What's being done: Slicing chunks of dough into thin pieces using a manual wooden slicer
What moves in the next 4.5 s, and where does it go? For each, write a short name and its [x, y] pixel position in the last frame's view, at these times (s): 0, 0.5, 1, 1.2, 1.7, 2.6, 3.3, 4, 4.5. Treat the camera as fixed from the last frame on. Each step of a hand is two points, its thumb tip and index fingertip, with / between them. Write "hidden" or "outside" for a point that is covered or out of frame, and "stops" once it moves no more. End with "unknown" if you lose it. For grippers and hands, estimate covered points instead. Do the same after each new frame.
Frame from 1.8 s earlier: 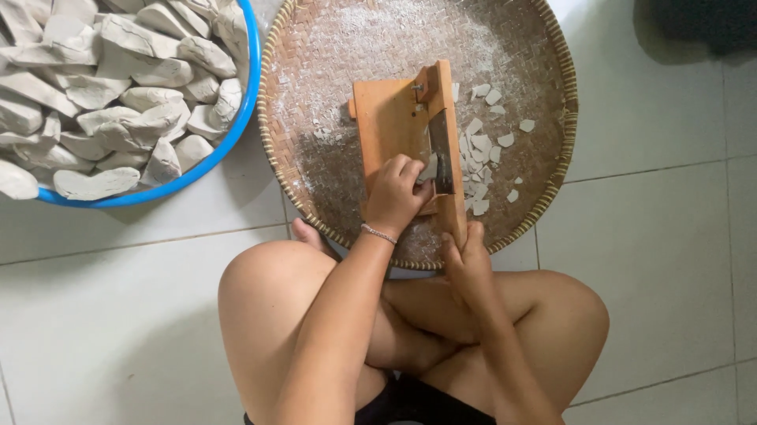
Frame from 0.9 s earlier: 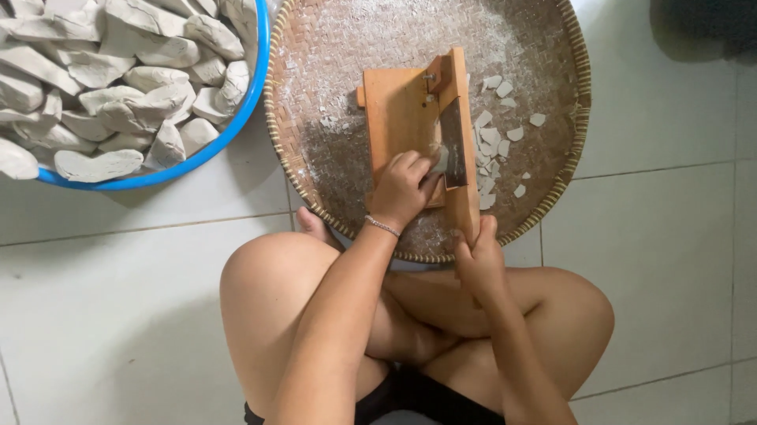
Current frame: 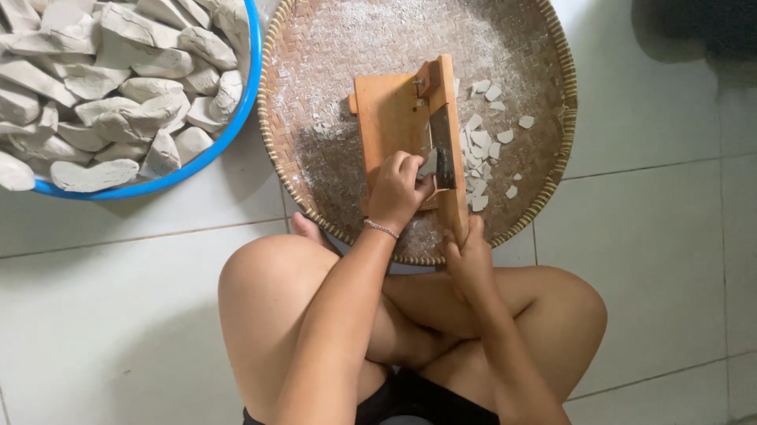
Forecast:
right hand: [446, 235]/[463, 226] [447, 233]/[461, 226] [441, 229]/[456, 221] [444, 238]/[462, 231] [475, 234]/[477, 229] [441, 238]/[458, 231] [458, 241]/[468, 233] [466, 234]/[474, 225] [464, 233]/[474, 226]

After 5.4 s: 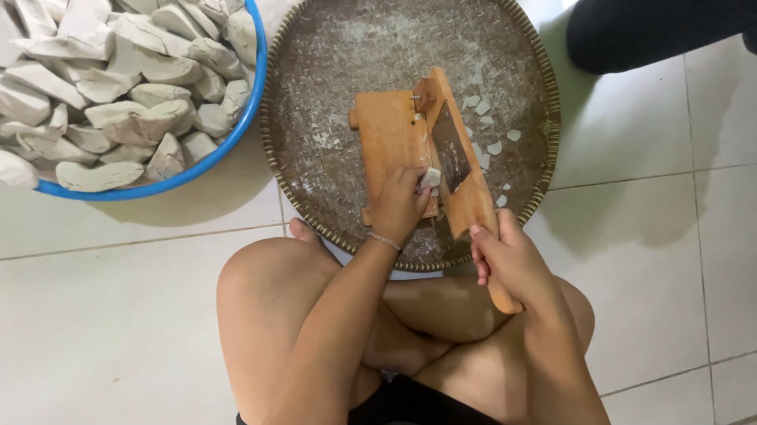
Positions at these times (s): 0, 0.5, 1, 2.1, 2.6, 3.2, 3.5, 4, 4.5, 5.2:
right hand: [476, 230]/[476, 227] [470, 237]/[476, 230] [469, 239]/[476, 233] [464, 247]/[468, 236] [465, 242]/[473, 233] [454, 250]/[464, 234] [444, 248]/[458, 233] [443, 244]/[459, 236] [471, 237]/[472, 228] [466, 237]/[477, 227]

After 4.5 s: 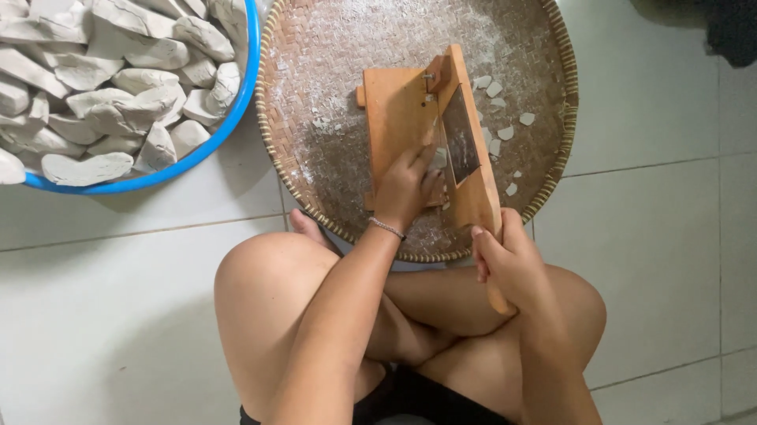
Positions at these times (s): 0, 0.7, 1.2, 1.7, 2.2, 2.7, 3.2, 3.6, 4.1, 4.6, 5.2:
left hand: [438, 173]/[435, 147] [437, 169]/[439, 159] [434, 168]/[439, 149] [436, 168]/[435, 149] [426, 163]/[427, 142] [428, 164]/[430, 147] [429, 166]/[432, 149] stops
right hand: [479, 231]/[480, 221] [474, 231]/[486, 220] [454, 236]/[473, 226] [447, 234]/[463, 224] [449, 237]/[463, 222] [471, 231]/[476, 221] [472, 228]/[479, 219] [454, 239]/[467, 227] [445, 238]/[461, 225] [456, 235]/[465, 226] [459, 231]/[472, 224]

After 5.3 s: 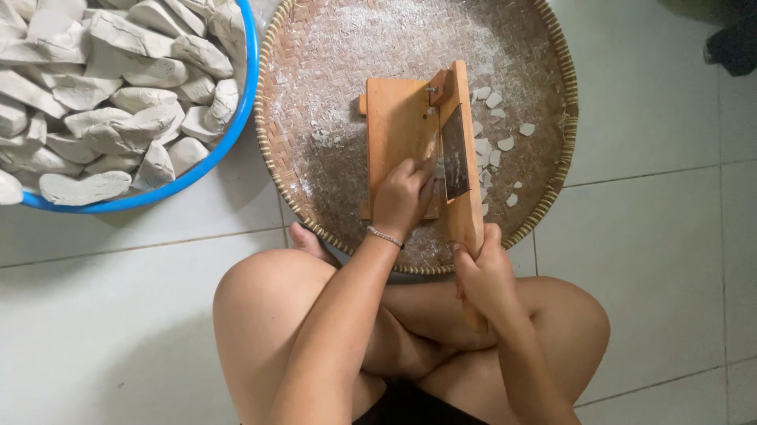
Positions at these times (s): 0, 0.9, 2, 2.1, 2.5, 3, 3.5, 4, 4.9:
small grey-white dough chunk: [438, 169] [438, 171] [431, 176] [434, 178] stops
left hand: [434, 181]/[433, 172] [436, 185]/[433, 160] [423, 189]/[429, 167] [420, 186]/[430, 172] [414, 187]/[424, 166] [428, 183]/[429, 164] [438, 185]/[427, 167] stops
right hand: [459, 249]/[470, 241] [442, 250]/[460, 241] [441, 249]/[455, 241] [440, 248]/[455, 240] [438, 251]/[454, 243] [439, 251]/[453, 244] [461, 251]/[464, 243] [453, 254]/[464, 245] [450, 253]/[464, 240]

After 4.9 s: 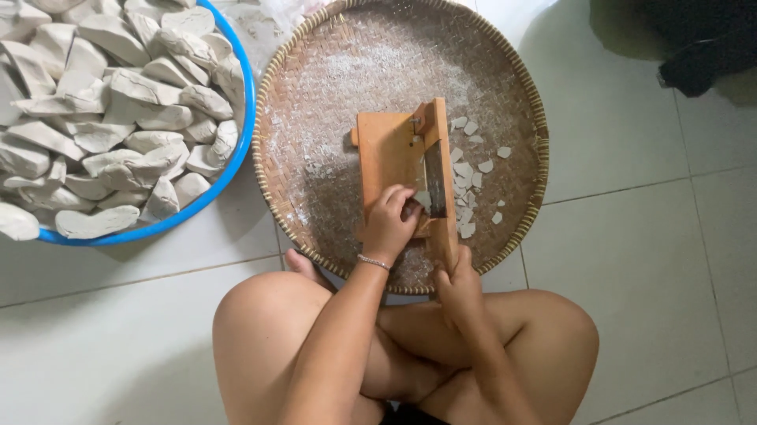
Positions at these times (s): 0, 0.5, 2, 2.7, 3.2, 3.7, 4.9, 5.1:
wooden lever slicer: [419, 166] [422, 165] [407, 176] [403, 176] [412, 170] stops
left hand: [420, 207]/[413, 191] [421, 210]/[412, 193] [399, 203]/[404, 194] [406, 207]/[405, 191] [405, 203]/[407, 189] [394, 190]/[411, 196] [407, 193]/[406, 191] [406, 196]/[406, 182]
right hand: [442, 268]/[453, 255] [452, 264]/[457, 253] [438, 272]/[445, 268] [436, 272]/[443, 262] [447, 267]/[455, 264] [450, 271]/[456, 262] [441, 275]/[441, 279] [450, 259]/[459, 274]

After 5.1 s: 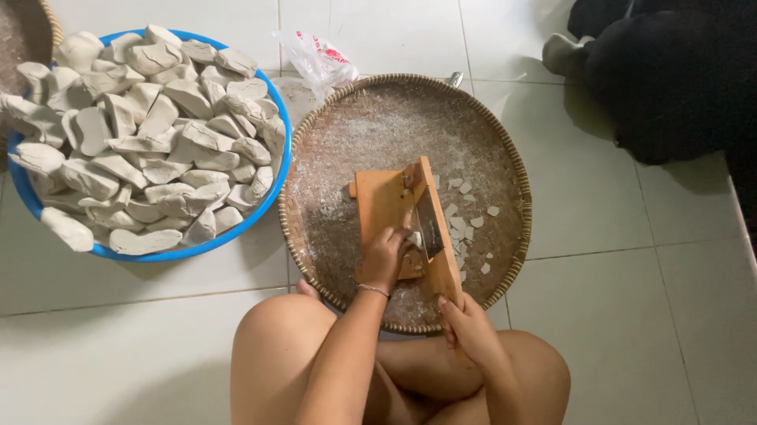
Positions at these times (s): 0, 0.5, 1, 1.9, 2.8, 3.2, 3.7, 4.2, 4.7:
right hand: [442, 298]/[449, 313] [436, 305]/[438, 315] [429, 305]/[431, 314] [435, 307]/[435, 313] [438, 297]/[450, 315] [433, 311]/[434, 316] [431, 311]/[432, 313] [439, 297]/[450, 314] [430, 308]/[428, 315]

